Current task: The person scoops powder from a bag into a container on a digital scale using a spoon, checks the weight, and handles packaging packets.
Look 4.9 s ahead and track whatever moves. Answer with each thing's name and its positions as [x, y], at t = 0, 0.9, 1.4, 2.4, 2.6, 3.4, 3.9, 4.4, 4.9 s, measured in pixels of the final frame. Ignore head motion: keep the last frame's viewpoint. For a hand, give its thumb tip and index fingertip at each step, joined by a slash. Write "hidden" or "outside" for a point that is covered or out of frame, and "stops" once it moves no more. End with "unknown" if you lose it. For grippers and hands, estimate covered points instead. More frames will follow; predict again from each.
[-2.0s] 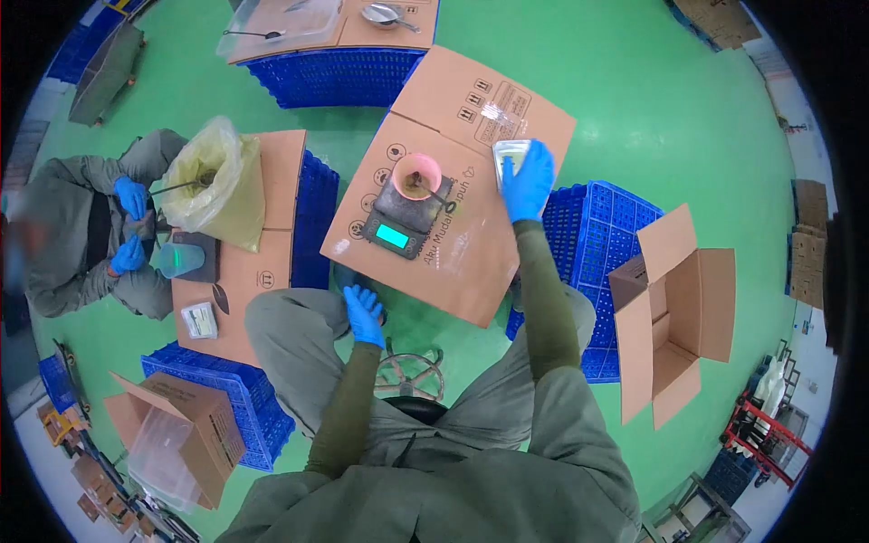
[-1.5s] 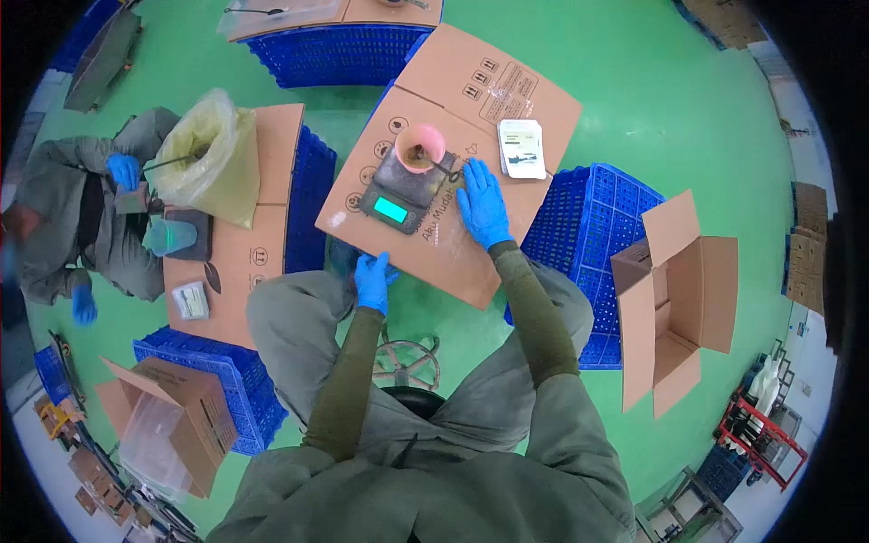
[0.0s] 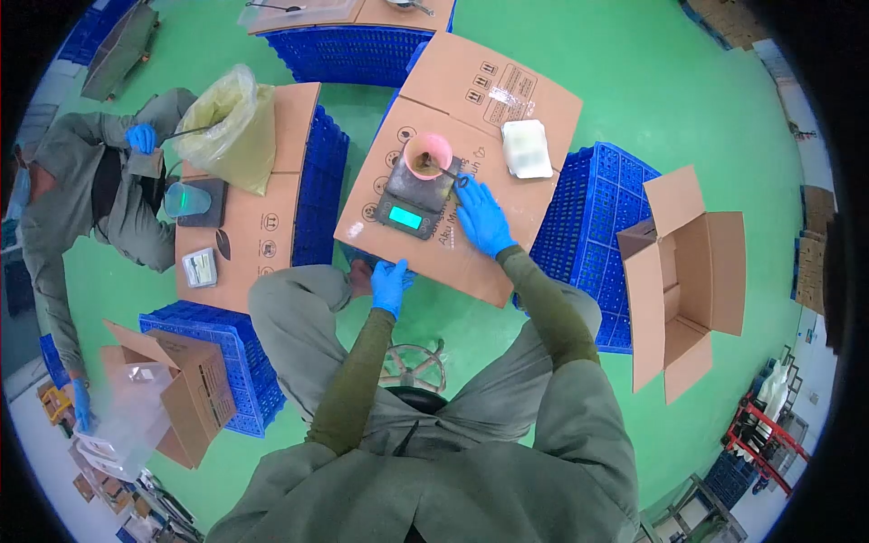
left hand: [403, 262]/[400, 261] [378, 269]/[404, 258] [368, 267]/[396, 247] [376, 270]/[393, 256] [369, 268]/[384, 254] [368, 285]/[398, 259] [393, 293]/[418, 284] [415, 279]/[439, 292] [418, 275]/[440, 286]
right hand: [461, 213]/[459, 184] [454, 228]/[467, 189] [446, 255]/[463, 216] [422, 288]/[429, 252] [438, 275]/[450, 242] [432, 289]/[436, 255] [435, 292]/[438, 258] [430, 300]/[429, 265] [429, 330]/[419, 297]

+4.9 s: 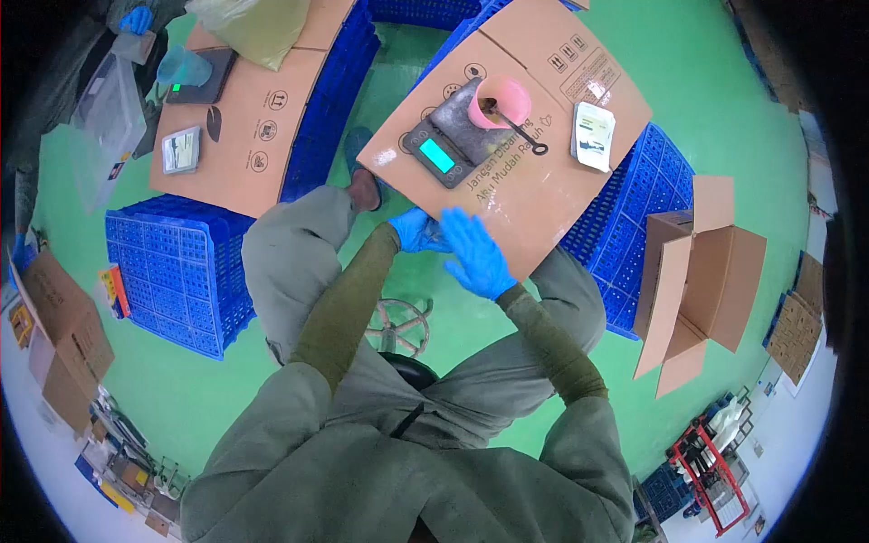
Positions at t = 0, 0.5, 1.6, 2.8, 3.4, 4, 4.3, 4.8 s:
left hand: [441, 198]/[461, 217] [440, 204]/[460, 217] [357, 244]/[402, 211] [423, 285]/[485, 251] [434, 315]/[521, 292] [427, 308]/[558, 277] outside/[644, 487] [488, 473]/[625, 415]
right hand: [448, 262]/[446, 220] [451, 243]/[469, 203] [471, 226]/[453, 220] [446, 284]/[426, 285] [432, 291]/[417, 295] outside outside [645, 496]/[652, 402]

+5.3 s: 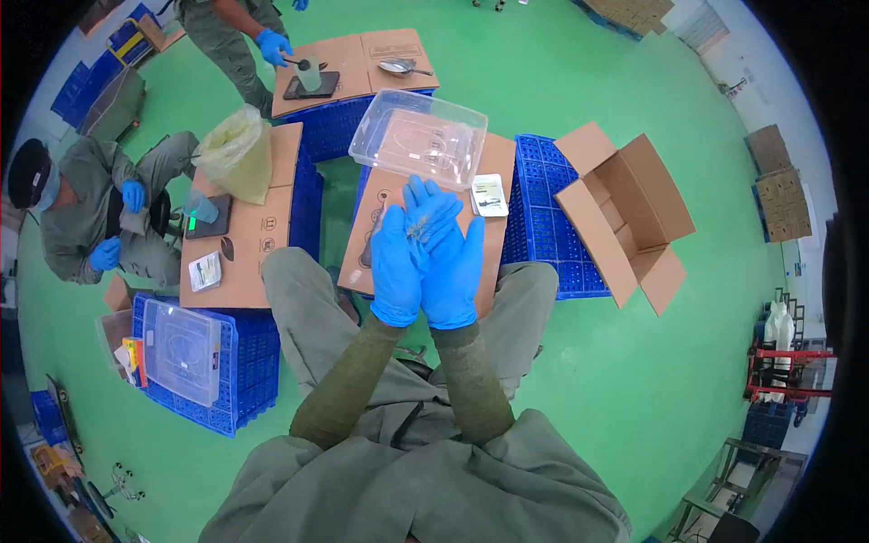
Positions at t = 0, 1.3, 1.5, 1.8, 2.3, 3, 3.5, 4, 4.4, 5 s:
left hand: [395, 210]/[436, 196] [465, 216]/[477, 193] [471, 217]/[475, 176] [443, 196]/[447, 153] [449, 204]/[451, 163] [149, 224]/[329, 60] unknown
right hand: [487, 217]/[430, 185] [503, 219]/[458, 184] [496, 217]/[454, 184] [487, 217]/[441, 188] [452, 205]/[418, 184] unknown

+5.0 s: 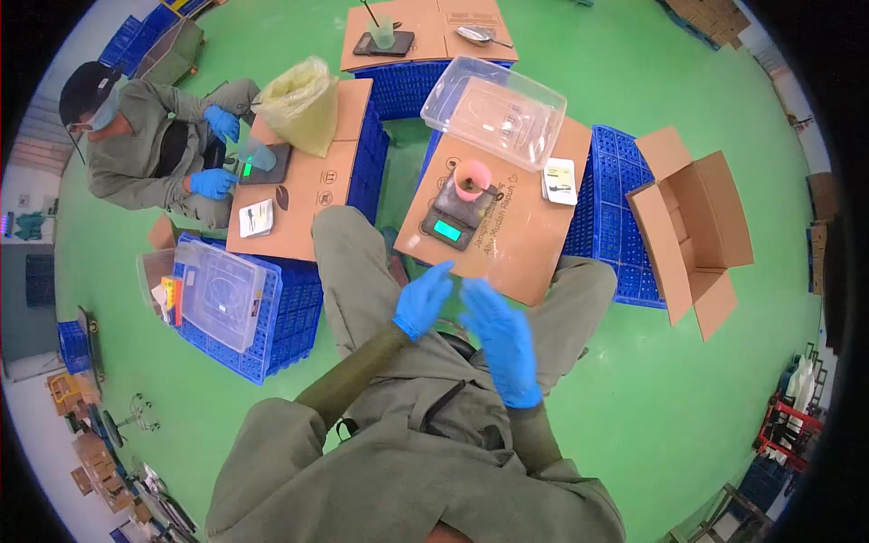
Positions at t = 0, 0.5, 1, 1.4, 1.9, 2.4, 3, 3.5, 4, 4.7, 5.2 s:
left hand: [455, 291]/[460, 267] [489, 317]/[511, 306] [493, 291]/[517, 295] [508, 352]/[520, 353] [552, 394]/[538, 409] unknown
right hand: [510, 309]/[485, 282] [532, 307]/[548, 286] [515, 331]/[536, 296] [546, 316]/[574, 299] [537, 352]/[571, 333] [535, 348]/[566, 328] [537, 335]/[565, 316] [537, 332]/[564, 313] [541, 312]/[565, 294] [544, 223]/[560, 232] [536, 189]/[533, 185]

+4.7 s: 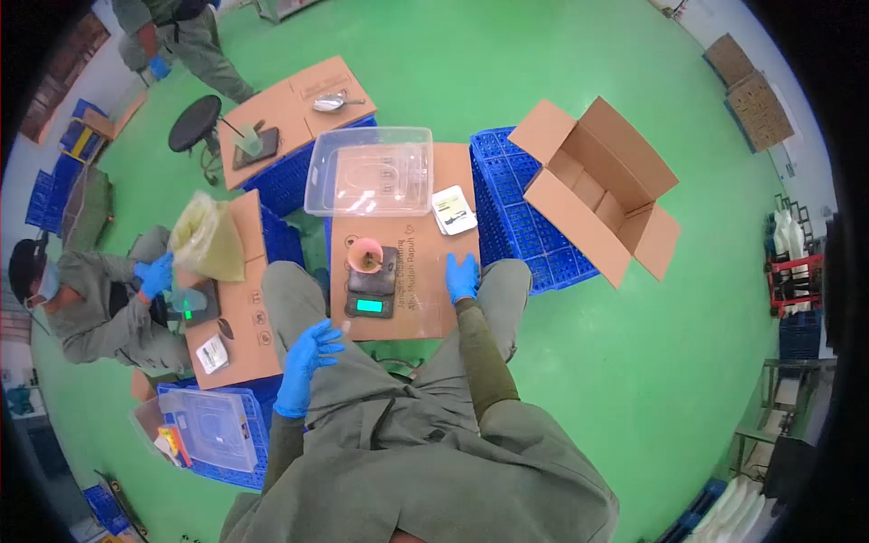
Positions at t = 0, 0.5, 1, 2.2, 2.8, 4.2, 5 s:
clear plastic tub: [369, 171] [369, 171] [368, 174] [573, 132] [638, 190] [621, 167] [509, 128]
left hand: [319, 338]/[329, 323] [310, 400]/[313, 400] [298, 377]/[313, 389] [303, 374]/[317, 388] [321, 360]/[332, 365] [329, 361]/[339, 365] [180, 530]/outside
right hand: [452, 257]/[473, 256] [425, 237]/[423, 233] [391, 217]/[394, 210] [575, 194]/[580, 199] [610, 215]/[617, 226] [621, 213]/[626, 219] [547, 199]/[552, 196]

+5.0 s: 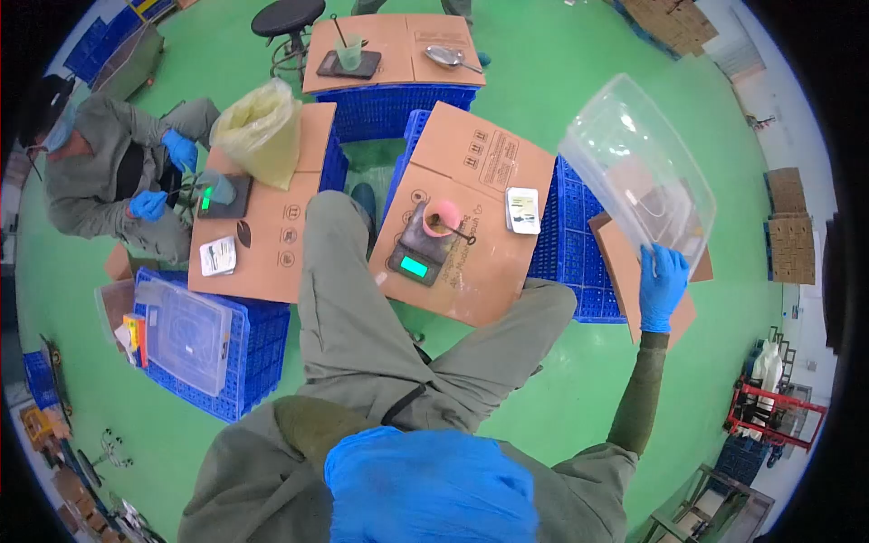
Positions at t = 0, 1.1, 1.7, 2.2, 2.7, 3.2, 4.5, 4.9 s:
clear plastic tub: [639, 176] [545, 411] [526, 378] [532, 376] hidden hidden [559, 355] [559, 355]
left hand: outside [632, 516]/[679, 463] [629, 486]/[643, 469] [622, 451]/[624, 455] [461, 341]/[463, 347] [399, 193]/[388, 189] [391, 189]/[392, 181] [379, 188]/[376, 183]
right hand: [648, 252]/[653, 251] [549, 416]/[540, 418] [489, 385]/[488, 387] [496, 371]/[495, 374] [585, 331]/[588, 327] [530, 256]/[525, 260] [538, 248]/[550, 241] [591, 318]/[593, 329]

